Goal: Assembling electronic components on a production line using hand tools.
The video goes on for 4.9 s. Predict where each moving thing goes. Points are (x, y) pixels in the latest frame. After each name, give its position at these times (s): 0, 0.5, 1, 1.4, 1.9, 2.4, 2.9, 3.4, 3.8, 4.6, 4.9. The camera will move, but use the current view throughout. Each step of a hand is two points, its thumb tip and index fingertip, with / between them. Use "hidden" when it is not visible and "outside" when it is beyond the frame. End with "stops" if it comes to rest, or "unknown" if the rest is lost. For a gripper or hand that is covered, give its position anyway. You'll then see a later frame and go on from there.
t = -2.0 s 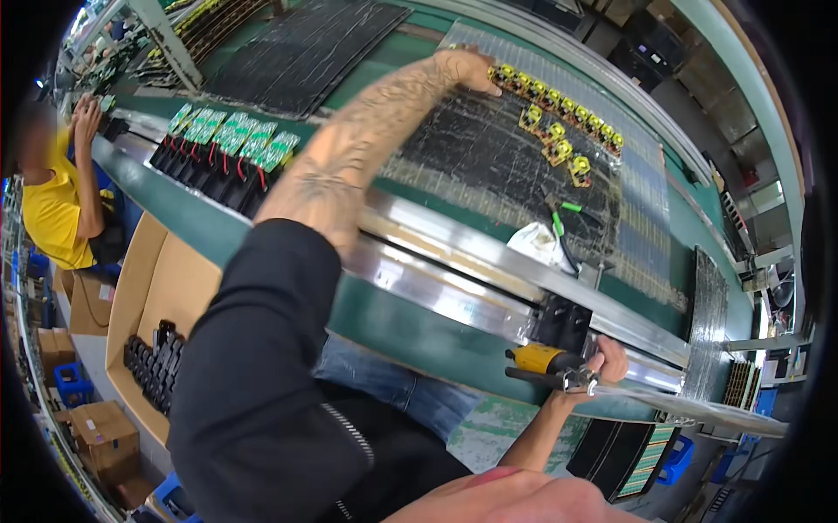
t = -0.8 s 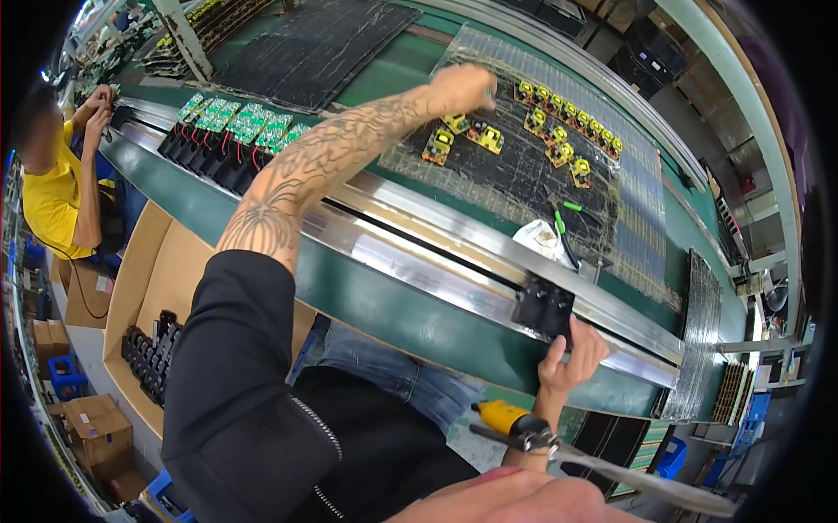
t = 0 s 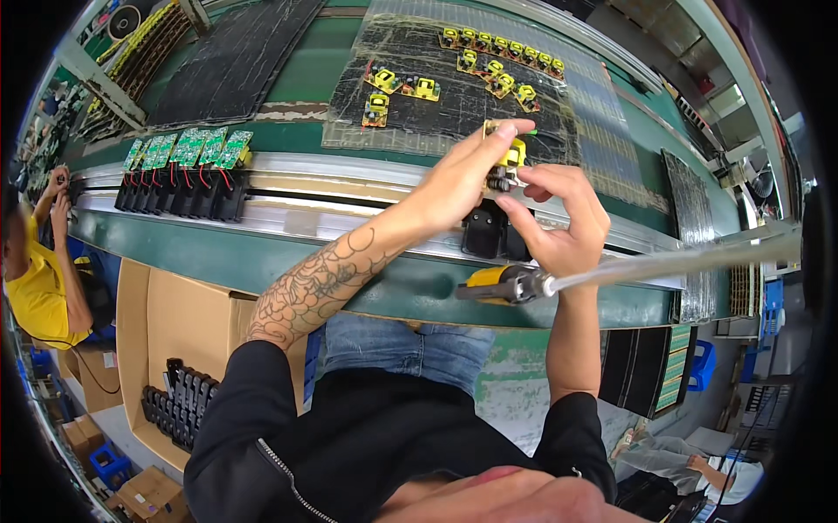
yellow and green circuit board: (505, 157) (481, 139) (483, 148) (492, 150) (491, 168) (521, 188) (603, 204) (592, 197) (568, 190) (405, 103) hidden
left hand: (503, 121)/(523, 126) (452, 107)/(490, 103) (457, 121)/(487, 117) (459, 122)/(495, 124) (469, 144)/(494, 148) (508, 184)/(524, 165) (468, 198)/(481, 160) (464, 209)/(472, 172) (461, 210)/(472, 172) (414, 111)/(409, 65) unknown
right hand: (512, 194)/(519, 177) (511, 217)/(517, 205) (513, 207)/(508, 200) (517, 209)/(516, 204) (518, 220)/(524, 197) (527, 216)/(542, 181) (599, 226)/(624, 207) (588, 222)/(615, 201) (567, 212)/(595, 193) (610, 275)/(611, 267) (579, 281)/(576, 279)

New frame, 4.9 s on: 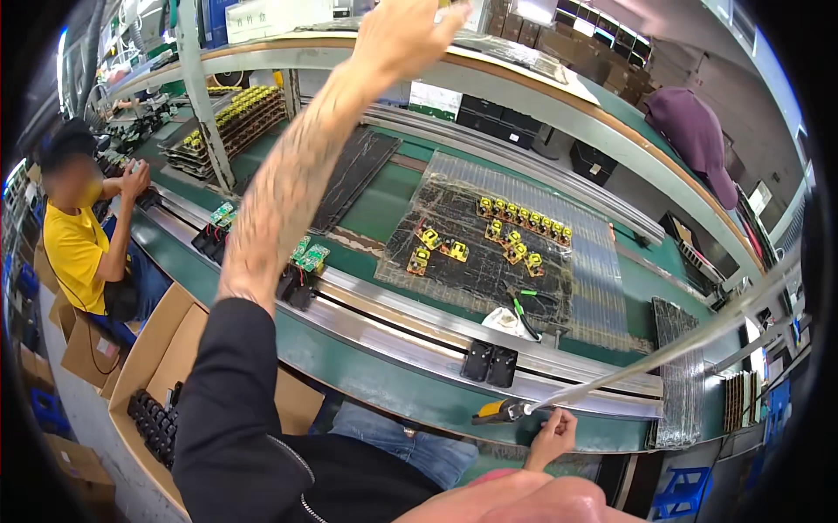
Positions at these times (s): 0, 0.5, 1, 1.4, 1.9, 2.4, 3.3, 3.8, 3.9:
yellow and green circuit board: (444, 4) (541, 48) (621, 108) hidden hidden hidden hidden hidden hidden
yellow and green circuit board: (456, 250) (456, 250) (456, 250) (456, 250) (463, 251) (524, 312) (501, 296) (504, 315) (500, 314)
left hand: (461, 21)/outside (538, 25)/(548, 24) (608, 89)/(615, 79) (441, 237)/(440, 226) (453, 251)/(456, 237) (503, 310)/(509, 289) (490, 300)/(500, 280) (488, 324)/(503, 293) (484, 322)/(498, 290)
right hand: (560, 412)/(557, 411) (549, 405)/(547, 406) (550, 415)/(548, 416) (550, 413)/(549, 413) (552, 416)/(550, 415) (522, 321)/(542, 291) (511, 330)/(513, 311) (494, 349)/(493, 347) (494, 348)/(493, 346)

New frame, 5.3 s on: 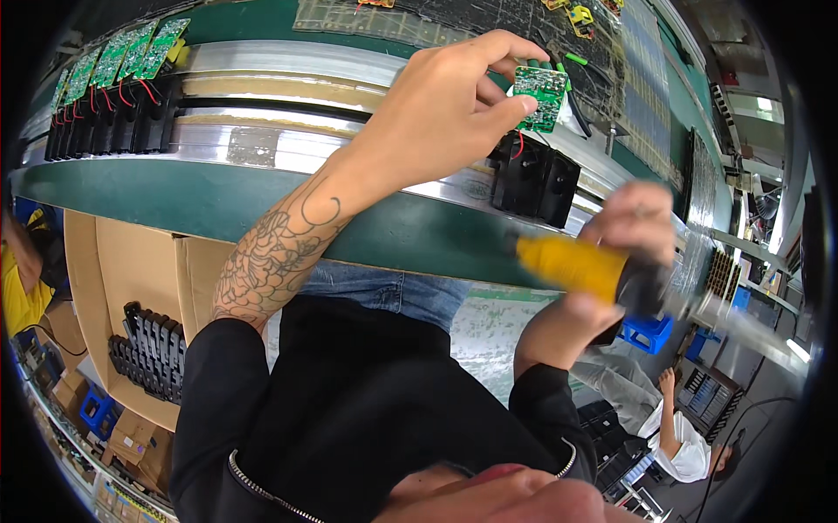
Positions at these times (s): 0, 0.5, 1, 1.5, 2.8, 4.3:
yellow powered screwdriver: (587, 268) (594, 184) (596, 184) (594, 185) (489, 403) (489, 403)
yellow and green circuit board: (538, 98) (542, 101) (542, 101) (540, 102) (564, 114) (561, 122)
left hand: (518, 109)/(538, 67) (519, 114)/(536, 70) (516, 117)/(535, 70) (516, 115)/(534, 69) (536, 124)/(554, 80) (535, 129)/(556, 89)
right hand: (565, 277)/(612, 228) (568, 165)/(620, 140) (573, 167)/(620, 144) (575, 171)/(620, 149) (557, 167)/(557, 166) (552, 171)/(554, 170)

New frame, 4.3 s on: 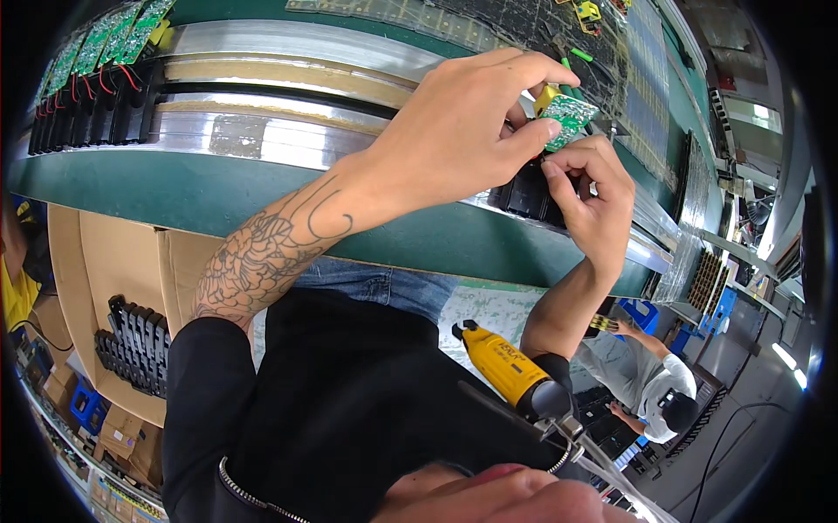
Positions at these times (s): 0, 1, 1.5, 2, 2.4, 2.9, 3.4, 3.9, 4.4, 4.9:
yellow powered screwdriver: (508, 370) (635, 221) (611, 183) (613, 183) (612, 185) (589, 302) stops
black plastic housing: (519, 191) (519, 191) (519, 191) (519, 191) (519, 191) (526, 183) (332, 112) (170, 100) stops
black plastic housing: (553, 207) (553, 207) (553, 207) (553, 207) (553, 207) (553, 207) (562, 191) (536, 182) stops
yellow and green circuit board: (566, 119) (566, 118) (569, 119) (567, 119) (565, 119) (552, 102) (372, 29) (179, 15) stops
yellow and green circuit board: hidden hidden hidden hidden hidden hidden outside outside (550, 41) (623, 122)
left hand: (541, 126)/(566, 86) (539, 126)/(568, 87) (540, 131)/(552, 98) unknown
right hand: (552, 168)/(554, 167) (648, 225)/(691, 195) (612, 164)/(643, 144) (620, 166)/(644, 146) (627, 171)/(650, 149) (596, 327)/(618, 275) (562, 226)/(569, 209) (569, 209)/(569, 188) (578, 208)/(576, 191) (570, 160)/(579, 144)

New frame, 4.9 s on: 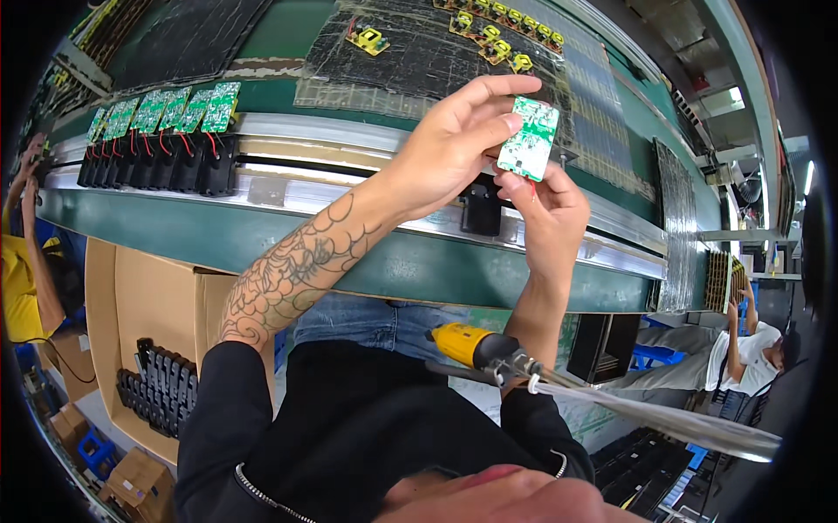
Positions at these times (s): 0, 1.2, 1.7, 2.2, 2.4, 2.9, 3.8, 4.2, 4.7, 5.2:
yellow powered screwdriver: (474, 346) (474, 346) (474, 346) (474, 346) (474, 346) (474, 346) (545, 199) (544, 198) (545, 200) (487, 355)
yellow and green circuit board: (529, 139) (507, 132) (485, 145) (484, 147) (482, 147) (481, 150) (476, 148) (475, 149) (475, 149) (496, 158)
left hand: (512, 125)/(532, 86) (492, 134)/(508, 97) (469, 146)/(492, 116) (467, 148)/(491, 119) (468, 148)/(491, 120) (470, 152)/(493, 126) (463, 153)/(487, 125) (463, 154)/(487, 125) (463, 155)/(486, 124) (479, 162)/(498, 126)
right hand: (505, 185)/(508, 170) (503, 192)/(503, 184) (492, 193)/(492, 190) (489, 197)/(491, 190) (492, 202)/(490, 186) (546, 308)/(533, 249) (530, 179)/(555, 156) (531, 180)/(556, 157) (541, 187)/(563, 165) (514, 201)/(513, 193)

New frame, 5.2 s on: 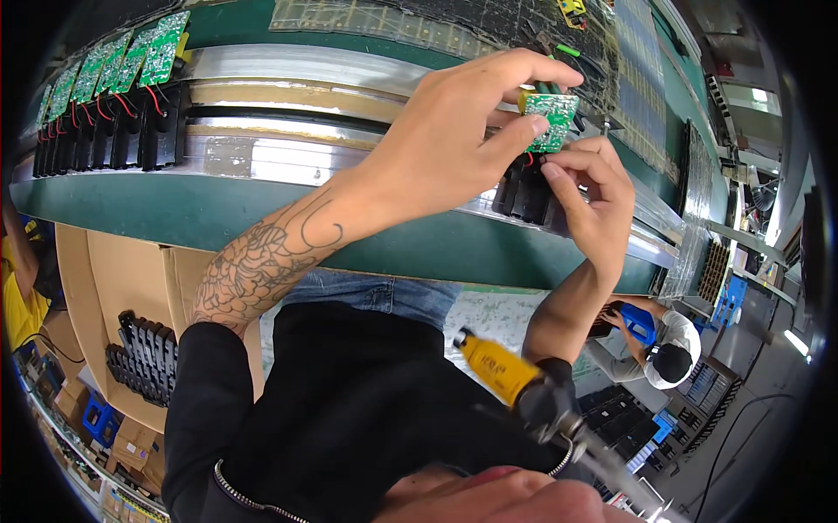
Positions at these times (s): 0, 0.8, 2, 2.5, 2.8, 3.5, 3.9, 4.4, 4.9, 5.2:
yellow powered screwdriver: (508, 377) (508, 377) (494, 367) (632, 205) (625, 199) (623, 199) (638, 255) (486, 428) stops
black plastic housing: (525, 192) (525, 192) (525, 192) (525, 192) (525, 192) (525, 192) (525, 192) (537, 190) (406, 137) (186, 122)
yellow and green circuit board: (549, 122) (568, 138) (576, 146) (579, 146) (581, 150) (580, 149) (573, 144) (574, 117) (438, 65) (179, 49)
left hand: (530, 125)/(565, 85) (541, 148)/(578, 120) (551, 158)/(584, 141) (549, 163)/(578, 142) (553, 168)/(579, 144) (551, 166)/(577, 144) (549, 160)/(576, 138) (575, 124)/(598, 92) (439, 206)/(443, 164) (266, 164)/(237, 117)
right hand: (554, 174)/(553, 163) (556, 173)/(557, 167) (496, 405)/(491, 387) (653, 197)/(669, 169) (632, 190)/(655, 163) (631, 184)/(650, 160) (656, 281)/(685, 223) (518, 223)/(527, 217) (588, 235)/(584, 223) (602, 228)/(596, 220)

